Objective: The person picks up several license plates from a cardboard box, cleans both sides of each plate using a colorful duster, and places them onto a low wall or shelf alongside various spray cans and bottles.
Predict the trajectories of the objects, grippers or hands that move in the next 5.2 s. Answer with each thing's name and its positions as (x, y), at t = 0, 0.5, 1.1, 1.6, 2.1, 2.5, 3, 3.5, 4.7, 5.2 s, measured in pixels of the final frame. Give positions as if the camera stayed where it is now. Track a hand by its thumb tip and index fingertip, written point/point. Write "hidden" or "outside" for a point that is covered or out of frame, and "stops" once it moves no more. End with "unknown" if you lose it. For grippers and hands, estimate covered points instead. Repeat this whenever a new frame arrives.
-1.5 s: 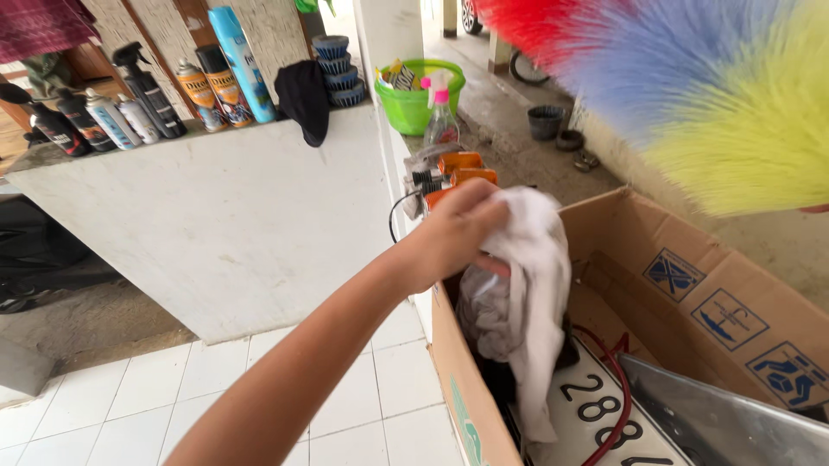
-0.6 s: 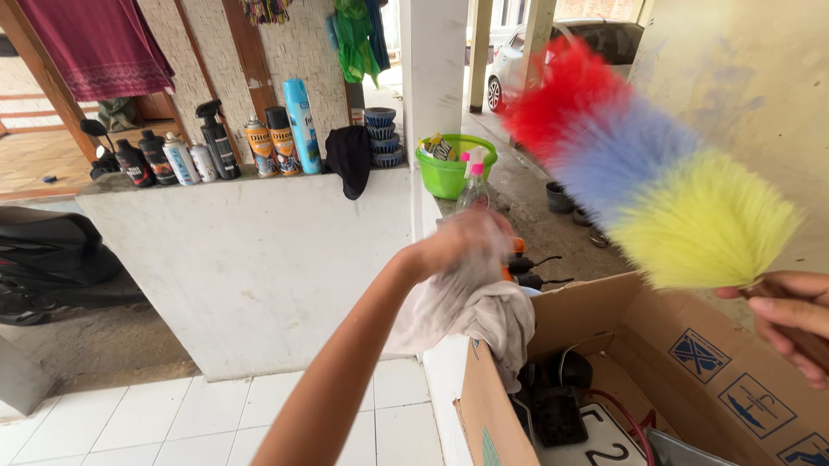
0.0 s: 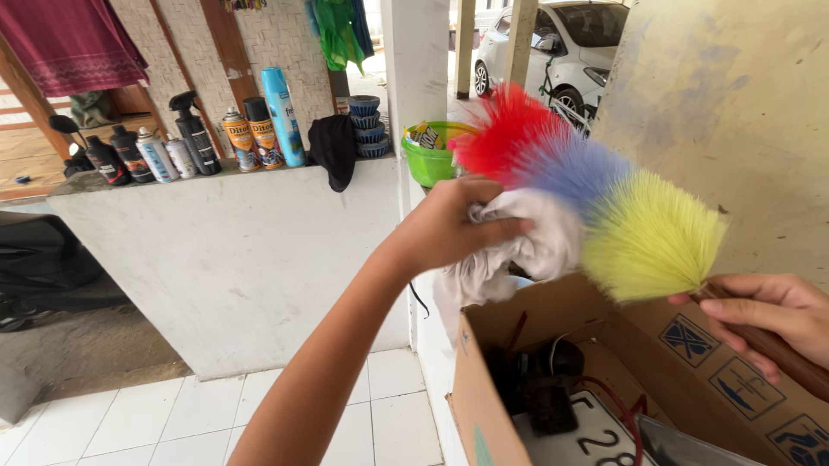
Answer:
red, blue and yellow duster: (583, 188) (579, 128) (558, 136) (576, 150) (611, 140) (640, 132) (678, 87) (788, 9) (354, 373) (349, 418)
white cloth rag: (508, 246) (487, 239) (514, 273) (510, 280) (505, 290) stops
black license plate: hidden hidden hidden hidden hidden outside (794, 369) (593, 233) (273, 389) (261, 443)
left hand: (514, 218)/(500, 212) (479, 210)/(474, 217) (510, 293)/(498, 262) (545, 310)/(536, 304) outside outside (758, 312)/(732, 298) (376, 133)/(394, 154) (218, 407)/(224, 407) (209, 461)/(215, 463)
right hand: (708, 299)/(687, 303) (673, 246)/(649, 253) (661, 247)/(639, 253) (724, 254)/(692, 247) (795, 271)/(754, 260) outside/(810, 267) outside outside outside outside

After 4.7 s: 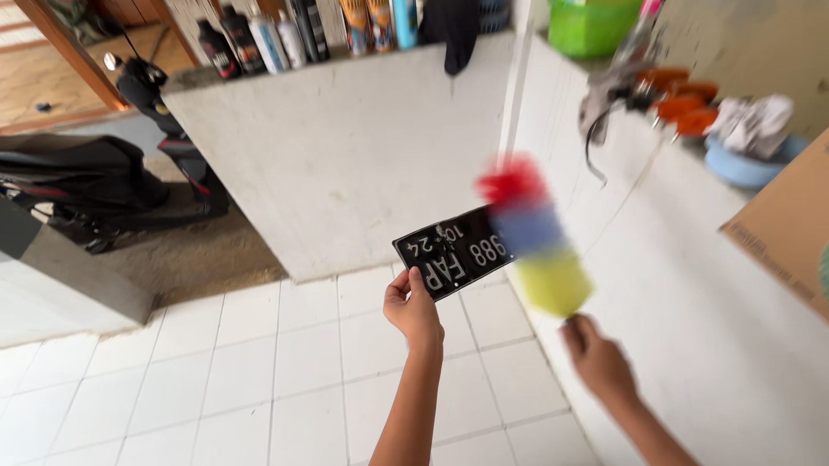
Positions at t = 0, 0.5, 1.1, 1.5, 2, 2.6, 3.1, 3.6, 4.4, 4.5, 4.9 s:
red, blue and yellow duster: (531, 233) (509, 281) (551, 289) (567, 260) (551, 253) (544, 302) (563, 298) (551, 302) (509, 265) (479, 255) (432, 207)
black license plate: (460, 251) (443, 302) (468, 314) (536, 370) (524, 366) (498, 357) (495, 369) (480, 368) (395, 344) (376, 337) (308, 259)
left hand: (414, 268)/(413, 271) (403, 318)/(404, 321) (448, 341)/(444, 346) (540, 428)/(542, 420) (486, 373)/(503, 380) (463, 371)/(475, 396) (463, 388)/(472, 415) (455, 386)/(464, 414) (387, 370)/(393, 363) (374, 366)/(375, 354) (311, 287)/(311, 275)
right hand: (560, 325)/(568, 315) (535, 369)/(542, 367) (558, 376)/(565, 391) (553, 382)/(563, 375) (563, 392)/(567, 384) (592, 419)/(598, 417) (594, 410)/(591, 413) (574, 425)/(573, 427) (541, 366)/(534, 373) (519, 356)/(509, 364) (479, 289)/(472, 291)

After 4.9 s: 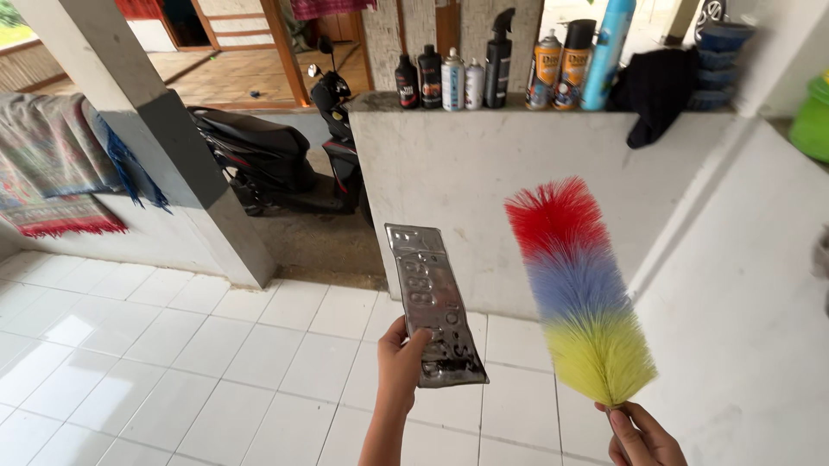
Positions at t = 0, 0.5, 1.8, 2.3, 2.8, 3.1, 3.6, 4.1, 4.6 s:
red, blue and yellow duster: (578, 287) (523, 151) (487, 96) (558, 119) outside hidden hidden hidden hidden
black license plate: (434, 306) (399, 167) (385, 122) (377, 96) stops
left hand: (426, 334)/(428, 319) (408, 215)/(401, 206) (396, 134)/(396, 134) (435, 109)/(435, 104) (727, 267)/(744, 246) outside unknown
right hand: (612, 409)/(599, 403) (550, 242)/(537, 242) (483, 170)/(477, 175) (528, 212)/(525, 212) outside outside unknown

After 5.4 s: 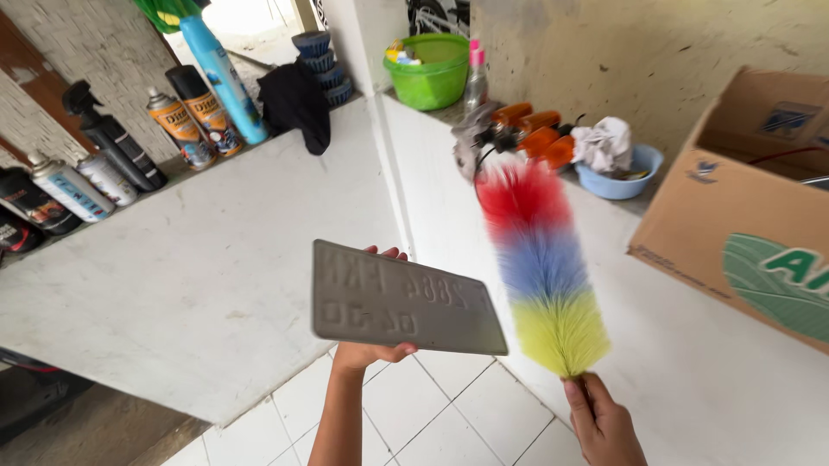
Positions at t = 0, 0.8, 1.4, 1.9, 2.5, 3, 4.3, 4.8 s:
red, blue and yellow duster: (541, 265) (506, 160) (486, 141) (338, 404) (358, 344) (375, 310) (353, 253) (159, 182)
white license plate: (407, 300) (404, 324) (400, 358) (374, 335) (387, 353) (375, 368) (288, 335) outside
left hand: (423, 344)/(376, 247) (436, 373)/(393, 283) (333, 371)/(426, 366) (317, 353)/(382, 332) (343, 358)/(392, 344) (331, 364)/(391, 350) (274, 355)/(313, 324) outside/(44, 292)
right hand: (565, 385)/(560, 386) (458, 315)/(476, 312) (458, 270)/(474, 263) (450, 434)/(456, 418) (453, 385)/(463, 377) (458, 373)/(468, 368) (403, 310)/(416, 313) (227, 250)/(237, 266)

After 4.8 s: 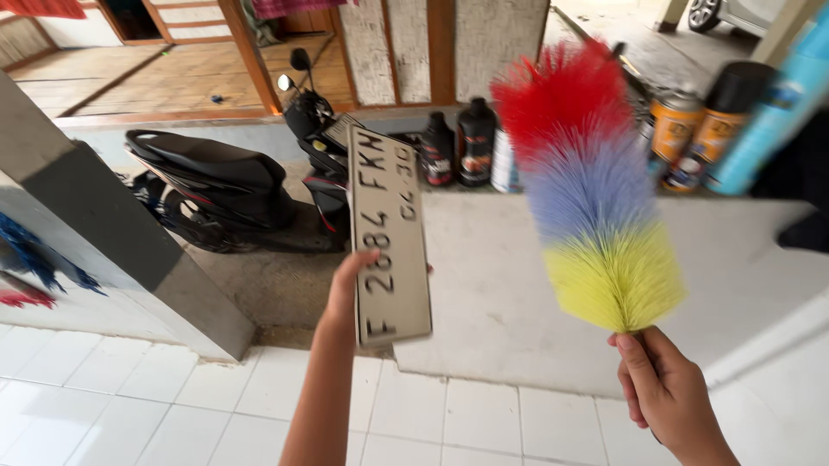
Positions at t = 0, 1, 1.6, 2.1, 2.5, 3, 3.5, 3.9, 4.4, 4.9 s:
red, blue and yellow duster: (589, 192) (534, 138) (516, 139) (509, 146) (586, 156) outside hidden hidden hidden hidden
white license plate: (390, 236) (395, 174) (390, 179) (386, 178) (375, 171) (375, 171) hidden hidden hidden hidden
left hand: (380, 258)/(414, 249) (387, 158)/(393, 169) (429, 226)/(378, 177) (409, 235)/(381, 169) (451, 191)/(392, 136) outside unknown
right hand: (625, 335)/(611, 353) (548, 256)/(543, 269) (535, 259)/(531, 271) (530, 257)/(525, 273) (593, 290)/(582, 300) outside unknown

